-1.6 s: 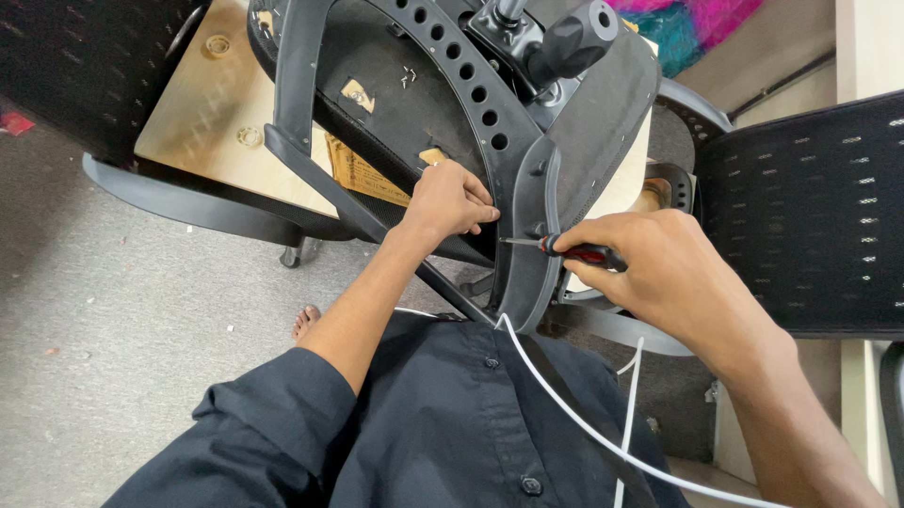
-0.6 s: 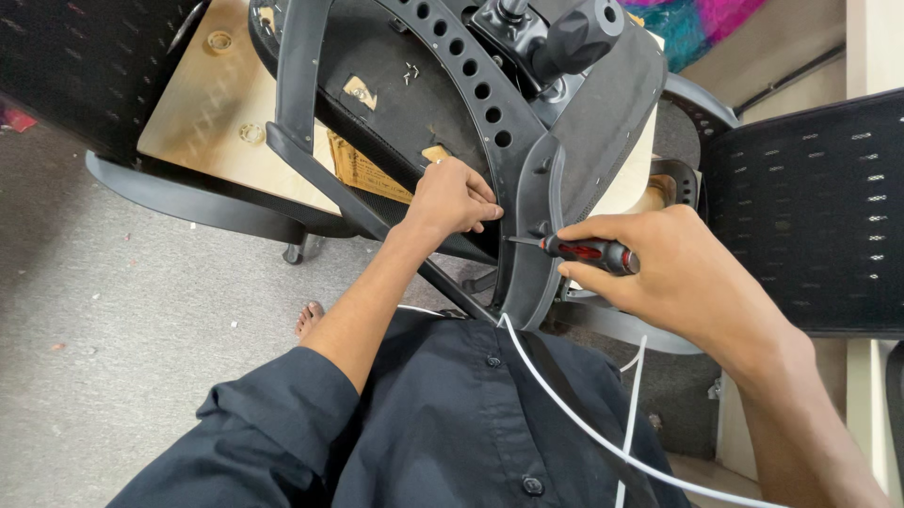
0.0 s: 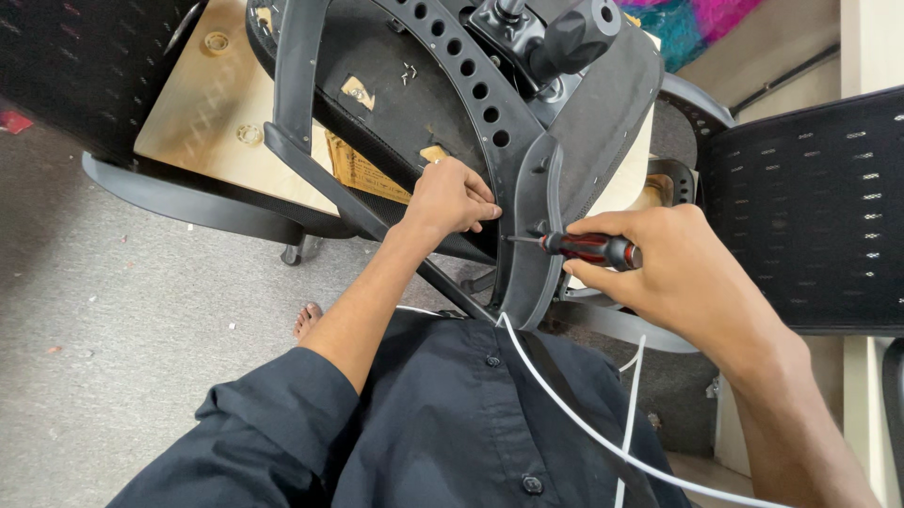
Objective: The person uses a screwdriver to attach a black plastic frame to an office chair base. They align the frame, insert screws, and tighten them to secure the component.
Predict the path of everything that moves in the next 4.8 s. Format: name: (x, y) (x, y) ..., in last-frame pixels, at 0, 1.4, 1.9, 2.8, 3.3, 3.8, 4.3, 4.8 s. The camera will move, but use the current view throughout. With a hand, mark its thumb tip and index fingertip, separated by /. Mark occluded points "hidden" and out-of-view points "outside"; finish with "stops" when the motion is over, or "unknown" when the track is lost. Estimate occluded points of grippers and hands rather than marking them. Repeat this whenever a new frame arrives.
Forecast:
right hand: (566, 264)/(573, 230) (568, 264)/(566, 228) (551, 266)/(578, 239) (562, 262)/(584, 247) (549, 279)/(563, 236) (572, 278)/(559, 245) (556, 253)/(579, 243) (566, 286)/(554, 243)

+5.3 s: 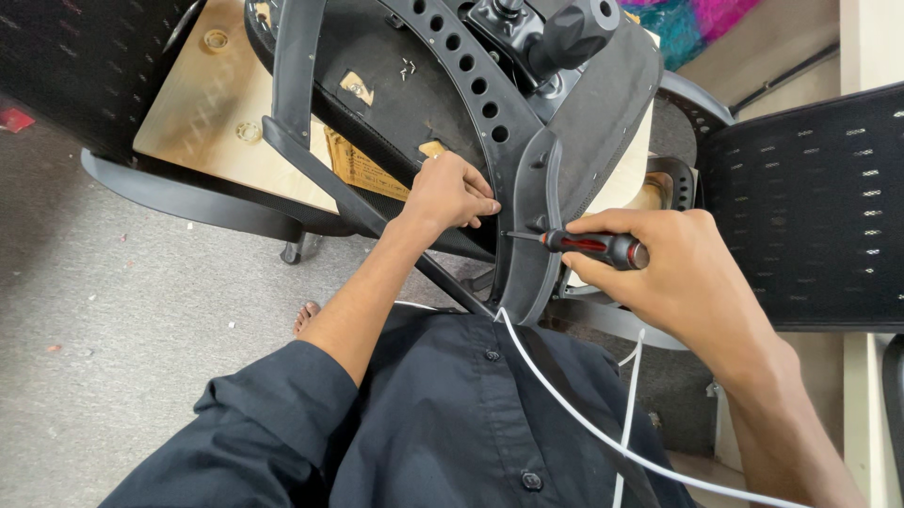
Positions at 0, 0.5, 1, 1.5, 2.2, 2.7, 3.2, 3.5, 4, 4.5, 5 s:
right hand: (570, 263)/(571, 229) (554, 262)/(572, 230) (565, 273)/(551, 241) (568, 272)/(561, 236) (563, 265)/(575, 238) (556, 276)/(570, 236) (579, 272)/(560, 250) (550, 274)/(571, 241) (573, 275)/(552, 250) (571, 254)/(572, 228) (577, 269)/(566, 230)

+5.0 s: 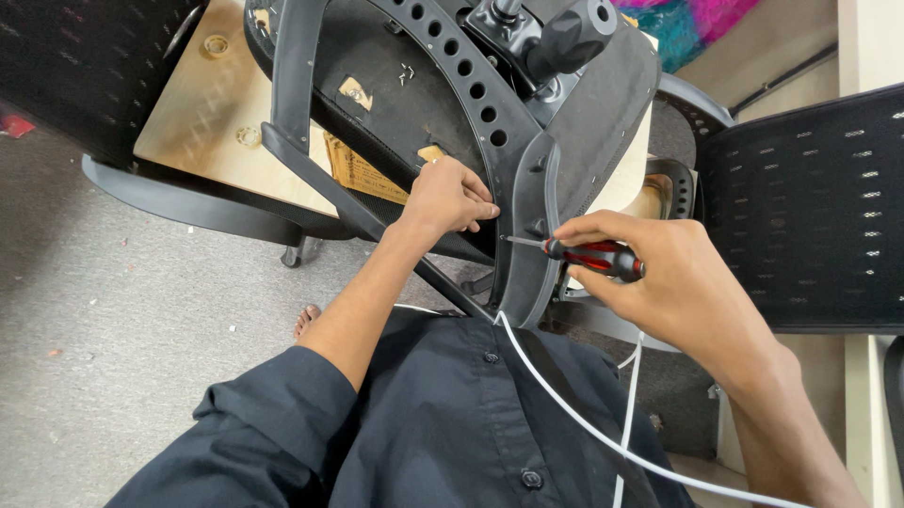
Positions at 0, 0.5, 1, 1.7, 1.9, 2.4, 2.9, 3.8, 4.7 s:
red and black screwdriver: (585, 255) (588, 250) (583, 255) (584, 252) (586, 246) (588, 251) (590, 247) (597, 246) (625, 231)
left hand: (493, 211)/(486, 206) (493, 212)/(486, 207) (493, 212)/(487, 206) (492, 211)/(486, 206) (492, 211)/(486, 206) (493, 212)/(486, 207) (493, 211)/(487, 206) (499, 239)/(507, 224) (502, 227)/(495, 220)
right hand: (575, 274)/(563, 235) (573, 254)/(573, 225) (566, 270)/(567, 224) (566, 275)/(572, 248) (560, 253)/(576, 233) (571, 276)/(574, 243) (575, 260)/(573, 226) (589, 261)/(595, 234) (617, 243)/(626, 216)

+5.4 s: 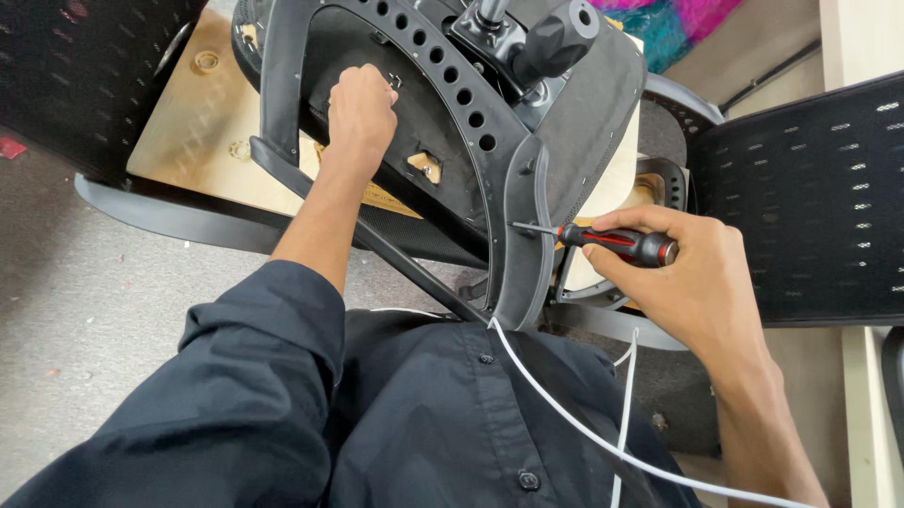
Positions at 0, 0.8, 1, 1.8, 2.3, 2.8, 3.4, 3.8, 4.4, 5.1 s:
red and black screwdriver: (605, 240) (580, 224) (572, 226) (544, 221) (542, 220) (542, 231) (546, 212) (546, 187) (520, 171) (498, 190)
black plastic frame with holes: (490, 158) (490, 158) (490, 158) (489, 163) (488, 162) (489, 171) (472, 210) (470, 208) (466, 212) (474, 216)
left hand: (390, 94)/(383, 92) (379, 164)/(368, 125) (390, 212)/(340, 142) (370, 218)/(313, 194) (371, 212)/(336, 180) (365, 209)/(336, 166) (328, 206)/(320, 153) (326, 193)/(294, 157) (428, 226)/(416, 186) (470, 230)/(451, 179)
right hand: (592, 252)/(599, 226) (606, 216)/(612, 205) (607, 212)/(620, 207) (578, 205)/(580, 201) (573, 207)/(581, 198) (561, 229)/(574, 210) (560, 206)/(574, 183) (552, 185)/(569, 162) (506, 174)/(523, 148) (482, 204)/(485, 180)

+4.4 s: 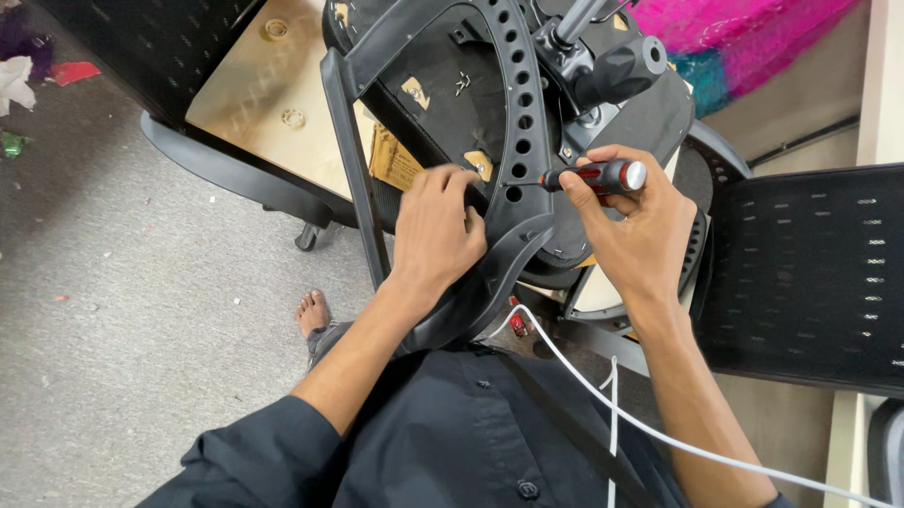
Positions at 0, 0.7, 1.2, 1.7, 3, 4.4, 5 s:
red and black screwdriver: (582, 178) (558, 192) (566, 188) (562, 197) (548, 190) (551, 200) (541, 203)
black plastic frame with holes: (510, 209) (512, 215) (515, 212) (516, 218) stops
left hand: (470, 215)/(466, 174) (504, 229)/(495, 174) (510, 217)/(501, 159) (520, 205)/(539, 172) (519, 207)/(520, 171) (515, 217)/(530, 145) (516, 217)/(536, 153)
right hand: (568, 177)/(590, 155) (539, 203)/(546, 180) (552, 200)/(548, 183) (550, 209)/(546, 192) (523, 206)/(533, 169) (522, 206)/(538, 173) (531, 209)/(534, 170)

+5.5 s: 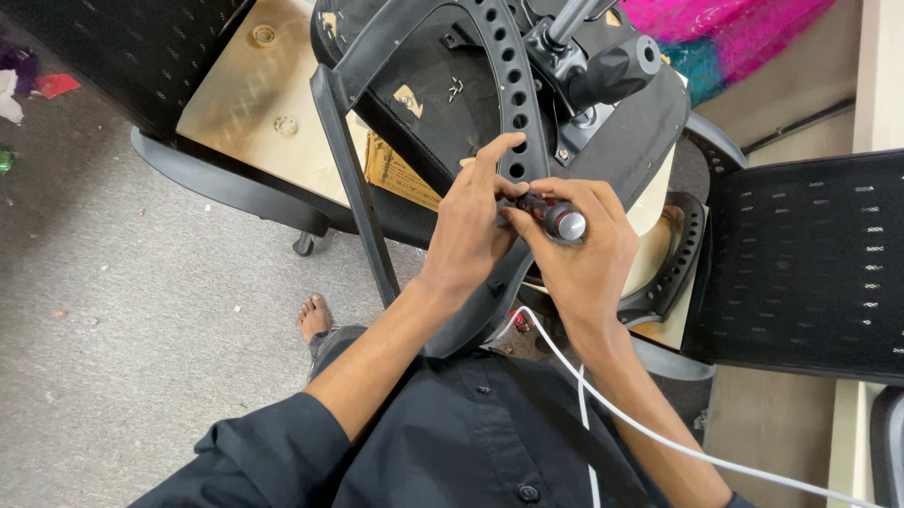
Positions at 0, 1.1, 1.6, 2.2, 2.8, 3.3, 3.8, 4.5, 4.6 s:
red and black screwdriver: (551, 216) (538, 211) (521, 214) (515, 218) hidden hidden (521, 204) hidden hidden
black plastic frame with holes: (511, 230) (513, 229) (518, 233) (525, 207) (527, 201) stops
left hand: (511, 219)/(517, 137) (514, 216)/(518, 147) (503, 221)/(525, 164) (510, 225)/(528, 175) (507, 228)/(515, 214) (522, 175)/(495, 194) (520, 228)/(530, 193) (507, 197)/(498, 186) (518, 195)/(511, 185)
right hand: (514, 215)/(539, 187) (519, 218)/(532, 186) (524, 220)/(523, 182) (528, 219)/(547, 157) (539, 169)/(548, 149) stops

